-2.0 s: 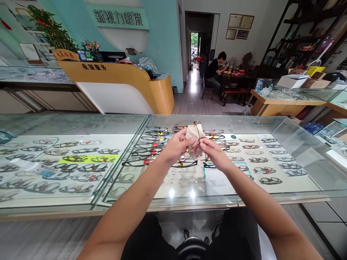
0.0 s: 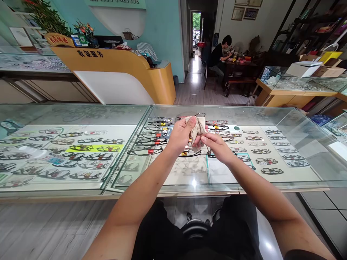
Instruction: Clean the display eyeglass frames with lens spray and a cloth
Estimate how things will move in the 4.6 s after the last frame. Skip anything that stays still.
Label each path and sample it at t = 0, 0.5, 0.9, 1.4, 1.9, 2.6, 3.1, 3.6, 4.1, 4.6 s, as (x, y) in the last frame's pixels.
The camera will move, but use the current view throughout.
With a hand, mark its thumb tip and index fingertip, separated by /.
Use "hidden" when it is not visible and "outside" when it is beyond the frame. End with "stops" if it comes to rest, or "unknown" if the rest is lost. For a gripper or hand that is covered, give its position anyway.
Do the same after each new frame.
clear-rimmed eyeglasses with yellow tag: (198, 134) (200, 133) (200, 132) (201, 133) (202, 132) (202, 125) (207, 130) (200, 124) (201, 123) (203, 124)
beige cleaning cloth: (196, 127) (198, 127) (197, 127) (197, 127) (198, 127) (193, 128) (185, 150) (188, 151) (195, 144) (200, 145)
left hand: (197, 116)/(203, 126) (198, 117)/(203, 125) (204, 123)/(203, 126) (205, 125)/(204, 127) (206, 128)/(205, 125) (190, 109)/(201, 118) (196, 128)/(200, 139) (198, 139)/(199, 142) (205, 141)/(204, 136) (210, 131)/(209, 130)
right hand: (201, 137)/(195, 144) (201, 137)/(195, 143) (201, 137)/(195, 142) (201, 136)/(195, 142) (203, 135)/(197, 140) (207, 139)/(199, 141) (217, 136)/(216, 138) (208, 127)/(200, 129) (200, 119)/(199, 125) (204, 123)/(198, 127)

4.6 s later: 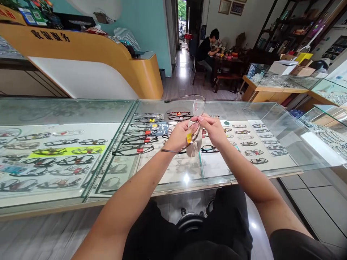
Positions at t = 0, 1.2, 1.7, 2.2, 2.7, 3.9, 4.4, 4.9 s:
clear-rimmed eyeglasses with yellow tag: (196, 119) (196, 119) (198, 118) (198, 118) (197, 118) (202, 126) (201, 133) (197, 123)
beige cleaning cloth: (194, 141) (193, 139) (193, 138) (192, 141) (190, 141) (180, 139) (181, 150) (182, 145)
left hand: (204, 126)/(202, 125) (201, 124)/(201, 120) (205, 135)/(202, 119) (200, 125)/(203, 124) (202, 123)/(202, 124) (187, 119)/(189, 127) (190, 132)/(189, 142) (191, 131)/(193, 138)
right hand: (197, 118)/(191, 123) (197, 118)/(190, 123) (199, 116)/(193, 123) (200, 116)/(192, 122) (199, 116)/(190, 121) (208, 129)/(206, 131) (206, 132)/(212, 140) (202, 125)/(200, 129)

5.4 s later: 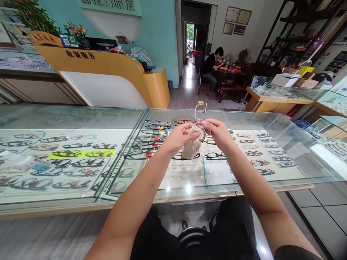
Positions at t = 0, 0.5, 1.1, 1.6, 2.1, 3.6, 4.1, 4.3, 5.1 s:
clear-rimmed eyeglasses with yellow tag: (201, 121) (205, 123) (206, 123) (208, 122) (204, 123) (203, 125) (204, 124) (204, 124) (207, 123)
beige cleaning cloth: (192, 143) (200, 144) (201, 144) (200, 144) (200, 143) (197, 144) (195, 143) stops
left hand: (203, 133)/(200, 129) (209, 135)/(204, 133) (211, 139)/(208, 138) (211, 136)/(208, 138) (212, 134)/(206, 135) (206, 128)/(202, 130) (209, 131)/(204, 130) (205, 127)/(203, 129) (197, 122)/(198, 129)
right hand: (200, 122)/(199, 127) (206, 123)/(202, 128) (209, 123)/(204, 127) (210, 122)/(205, 124) (206, 124)/(201, 128) (203, 126)/(199, 131) (205, 124)/(199, 130) (204, 126)/(199, 131) (207, 124)/(205, 126)

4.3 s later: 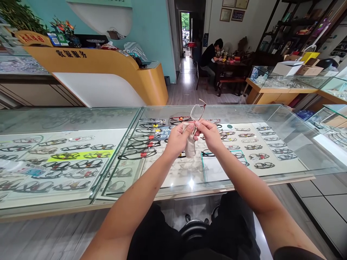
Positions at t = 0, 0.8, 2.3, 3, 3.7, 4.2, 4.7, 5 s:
clear-rimmed eyeglasses with yellow tag: (196, 121) (199, 119) (185, 135) (188, 135) (188, 134) (187, 137) (190, 134) (191, 134)
beige cleaning cloth: (190, 141) (189, 139) (177, 140) (180, 136) (180, 135) (181, 138) (185, 134) (186, 134)
left hand: (197, 124)/(196, 126) (188, 119)/(192, 126) (182, 123)/(185, 122) (186, 122)/(185, 119) (186, 122)/(185, 117) (185, 124)/(187, 118) (189, 123)/(192, 127) (190, 123)/(191, 128)
right hand: (195, 122)/(191, 128) (199, 120)/(198, 122) (188, 135)/(187, 135) (186, 132)/(188, 135) (187, 132)/(186, 135) (185, 135)/(185, 138) (189, 131)/(189, 135) (190, 131)/(189, 135)

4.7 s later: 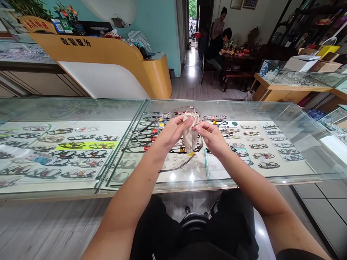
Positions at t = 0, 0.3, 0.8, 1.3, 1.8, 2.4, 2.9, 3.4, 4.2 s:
clear-rimmed eyeglasses with yellow tag: (196, 130) (196, 130) (199, 131) (200, 131) (199, 130) (199, 129) (200, 130) (207, 120) (212, 116)
beige cleaning cloth: (190, 130) (192, 129) (191, 130) (191, 131) (191, 133) (192, 132) (194, 134) (109, 131) hidden
left hand: (195, 118)/(197, 123) (196, 118)/(196, 123) (196, 127)/(194, 122) (194, 116)/(192, 123) (192, 115)/(193, 123) (195, 121)/(196, 121) (192, 112)/(193, 122) (111, 107)/(110, 118) (135, 127)/(131, 118)
right hand: (195, 127)/(194, 130) (196, 127)/(195, 130) (195, 128)/(195, 133) (197, 125)/(196, 132) (196, 126)/(195, 133) (197, 125)/(196, 131) (199, 124)/(198, 129) (211, 116)/(208, 121) (214, 113)/(209, 114)

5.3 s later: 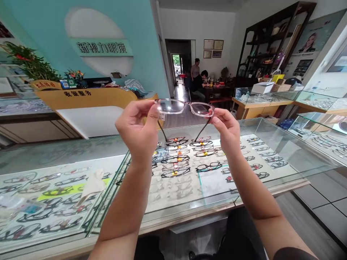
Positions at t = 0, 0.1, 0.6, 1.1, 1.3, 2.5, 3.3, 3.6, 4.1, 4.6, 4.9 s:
clear-rimmed eyeglasses with yellow tag: (186, 108) (182, 109) (171, 104) (177, 102) stops
left hand: (159, 106)/(155, 105) (155, 104)/(151, 103) (144, 106)/(140, 103) (164, 112)/(155, 103) (163, 110)/(153, 102) (168, 113)/(150, 104) (169, 112)/(153, 105) (170, 113)/(154, 105) (169, 113)/(154, 105) (171, 115)/(149, 102) (171, 114)/(150, 101)
right hand: (213, 119)/(209, 113) (210, 113)/(206, 109) (197, 104)/(197, 100) (204, 102)/(200, 99) (199, 105)/(198, 95) (191, 110)/(196, 95) (190, 109)/(197, 94) (190, 109)/(197, 93) (190, 109)/(197, 93) (189, 110)/(195, 94) (188, 111)/(197, 94)

